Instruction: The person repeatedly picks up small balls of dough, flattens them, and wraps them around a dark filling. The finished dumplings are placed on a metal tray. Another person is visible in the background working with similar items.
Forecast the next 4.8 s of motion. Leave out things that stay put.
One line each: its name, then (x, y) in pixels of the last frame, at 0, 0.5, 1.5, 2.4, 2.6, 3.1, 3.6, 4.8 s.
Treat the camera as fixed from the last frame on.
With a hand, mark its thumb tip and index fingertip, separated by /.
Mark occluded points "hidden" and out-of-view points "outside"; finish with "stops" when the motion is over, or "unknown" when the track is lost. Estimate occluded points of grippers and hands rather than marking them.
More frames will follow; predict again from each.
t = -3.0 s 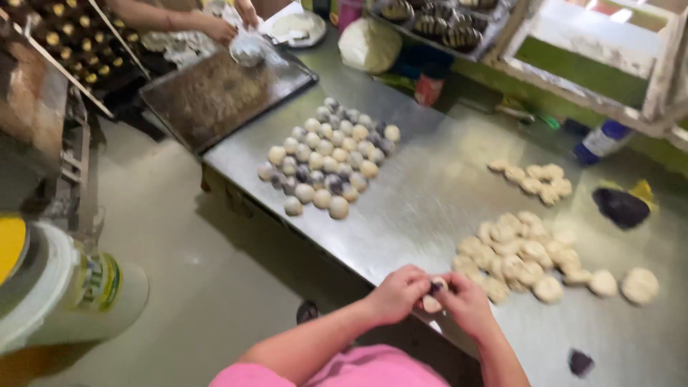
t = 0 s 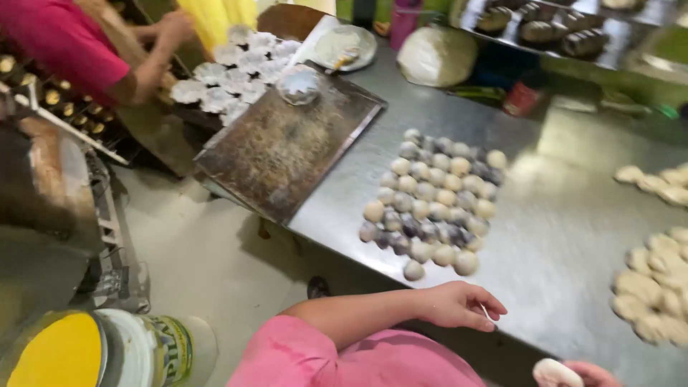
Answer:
pale dough piece: (628, 174) (628, 174) (628, 174) (623, 176) (636, 194) (606, 325) outside (641, 386)
left hand: (490, 329)/(503, 315) outside outside (635, 170)/(626, 166) (640, 193)/(631, 193) (610, 333)/(614, 329) outside (634, 386)/(634, 376)

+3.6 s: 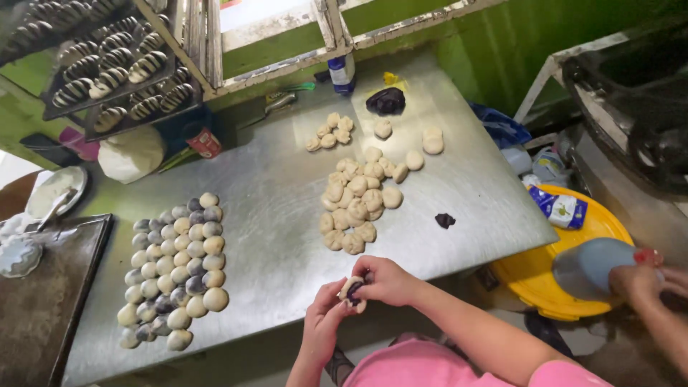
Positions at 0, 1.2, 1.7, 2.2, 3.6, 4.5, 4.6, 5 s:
pale dough piece: (313, 143) (313, 143) (313, 143) (313, 143) (293, 267) (348, 279) stops
small dark filling lump: (445, 220) (445, 220) (445, 220) (446, 221) hidden (349, 280) (348, 277) hidden
left hand: (348, 305)/(351, 282) (350, 291)/(348, 284) (332, 285)/(329, 274) (356, 288)/(359, 279) (299, 258)/(298, 262) (338, 279)/(340, 271) (336, 276)/(339, 271) (338, 282)/(338, 288)
right hand: (355, 294)/(353, 280) (354, 290)/(347, 282) (362, 280)/(361, 268) (435, 234)/(444, 215) (410, 101)/(409, 105) (360, 297)/(344, 262) (354, 298)/(341, 263) (340, 279)/(340, 280)

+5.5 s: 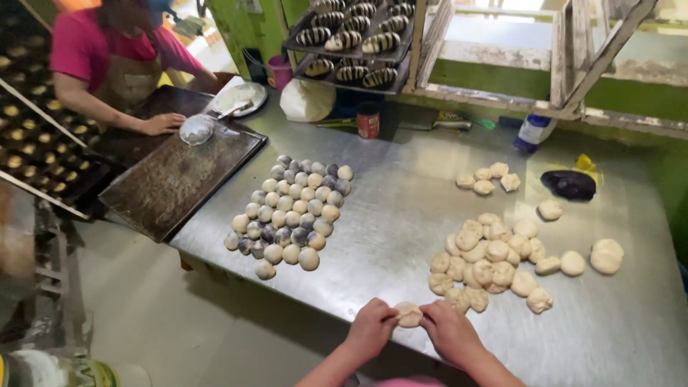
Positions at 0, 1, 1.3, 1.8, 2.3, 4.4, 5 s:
pale dough piece: (407, 315) (500, 253) (464, 241) (464, 241) (464, 241) (464, 241) hidden
large dark purple filling mass: (569, 185) (568, 186) (547, 179) (548, 248) (549, 343) (542, 350) (565, 370)
left hand: (397, 318)/(397, 316) (505, 277)/(506, 245) (475, 277)/(473, 260) (376, 277)/(377, 266) (377, 282)/(375, 274) (388, 288)/(373, 261) outside/(609, 377)
right hand: (420, 321)/(421, 313) (563, 190)/(601, 177) (547, 183)/(550, 168) unknown

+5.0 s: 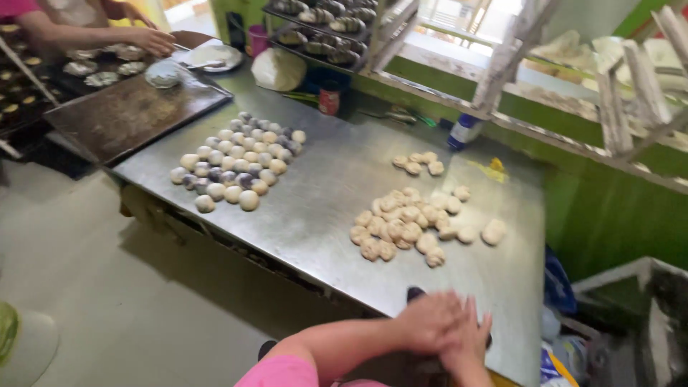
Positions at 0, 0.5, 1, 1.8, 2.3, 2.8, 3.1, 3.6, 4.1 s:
pale dough piece: (435, 168) (435, 168) (435, 168) (435, 168) (435, 177) (437, 302) (463, 326) (436, 286) (443, 293)
large dark purple filling mass: (446, 317) (448, 328) (447, 303) (523, 289) stops
pinch of dark filling: hidden hidden hidden hidden hidden (505, 370) (454, 324) (435, 297) (441, 297)
left hand: (465, 340)/(470, 310) (436, 354)/(434, 312) (443, 322)/(433, 273) (500, 242)/(516, 229) (433, 180)/(430, 176) (427, 306)/(420, 307) (450, 316)/(462, 317) (426, 305)/(438, 292) (438, 296)/(444, 294)
right hand: (438, 328)/(442, 298) (439, 361)/(458, 331) (454, 311)/(483, 294) (491, 340)/(516, 332) (497, 351)/(515, 349) (495, 373)/(508, 364) (453, 327)/(466, 306) (436, 295)/(445, 291) (512, 337)/(520, 339)

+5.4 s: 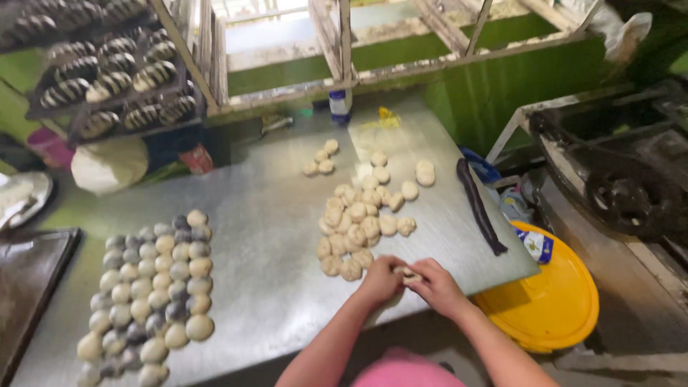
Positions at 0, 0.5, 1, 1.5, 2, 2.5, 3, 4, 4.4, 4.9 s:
pale dough piece: (409, 276) (419, 271) (431, 267) hidden hidden hidden hidden hidden hidden hidden
pale dough piece: (326, 167) (326, 167) (326, 167) (326, 167) (350, 162) (480, 260) (442, 279) (425, 271) (433, 275) hidden
pinch of dark filling: hidden hidden hidden hidden (538, 273) (472, 264) (442, 278) hidden hidden hidden
left hand: (400, 273)/(407, 270) (408, 275)/(402, 254) (400, 271)/(391, 260) (383, 214)/(376, 193) (351, 164)/(351, 163) (470, 247)/(475, 262) (431, 280)/(438, 271) (411, 262)/(409, 269) (427, 279)/(425, 273) (356, 159)/(354, 152)
right hand: (407, 283)/(406, 268) (426, 280)/(427, 264) (422, 293)/(412, 270) (485, 248)/(498, 234) (533, 272)/(533, 269) (467, 267)/(469, 264) (450, 296)/(437, 263) (421, 291)/(422, 267) (497, 248)/(513, 231) (497, 243)/(510, 243)

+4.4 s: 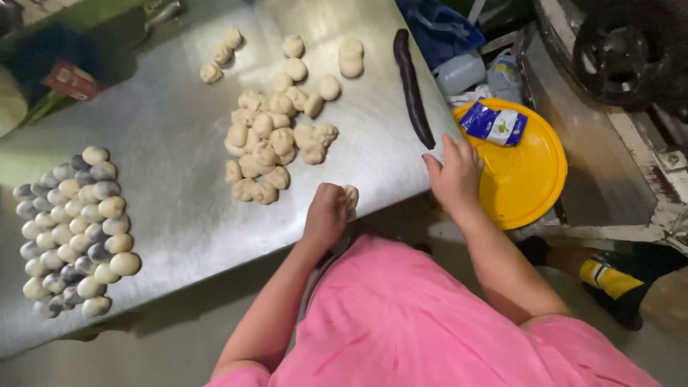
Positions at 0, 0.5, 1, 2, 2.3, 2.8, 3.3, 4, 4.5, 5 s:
pale dough piece: (211, 73) (207, 67) (266, 90) (357, 188) (367, 194) (377, 182) (364, 177) hidden hidden hidden
pale dough piece: (222, 54) (222, 54) (222, 54) (222, 54) (222, 54) (222, 54) (222, 54) (218, 46) (282, 115) (362, 202)
pinch of dark filling: hidden hidden hidden hidden hidden hidden hidden hidden (435, 153) (362, 208)
left hand: (346, 202)/(342, 196) (234, 69)/(227, 59) (245, 86)/(249, 77) (331, 195)/(337, 184) (341, 196)/(338, 193) (365, 189)/(367, 187) (366, 180)/(360, 170) (244, 62)/(231, 48) (290, 113)/(285, 119) (354, 218)/(365, 198)
right hand: (424, 159)/(444, 136) (427, 151)/(442, 150) (481, 166)/(488, 159) (358, 198)/(346, 182) (357, 216)/(351, 182) (373, 184)/(366, 175) (381, 172)/(384, 168) (437, 130)/(440, 137) (426, 156)/(437, 136) (362, 210)/(358, 199)

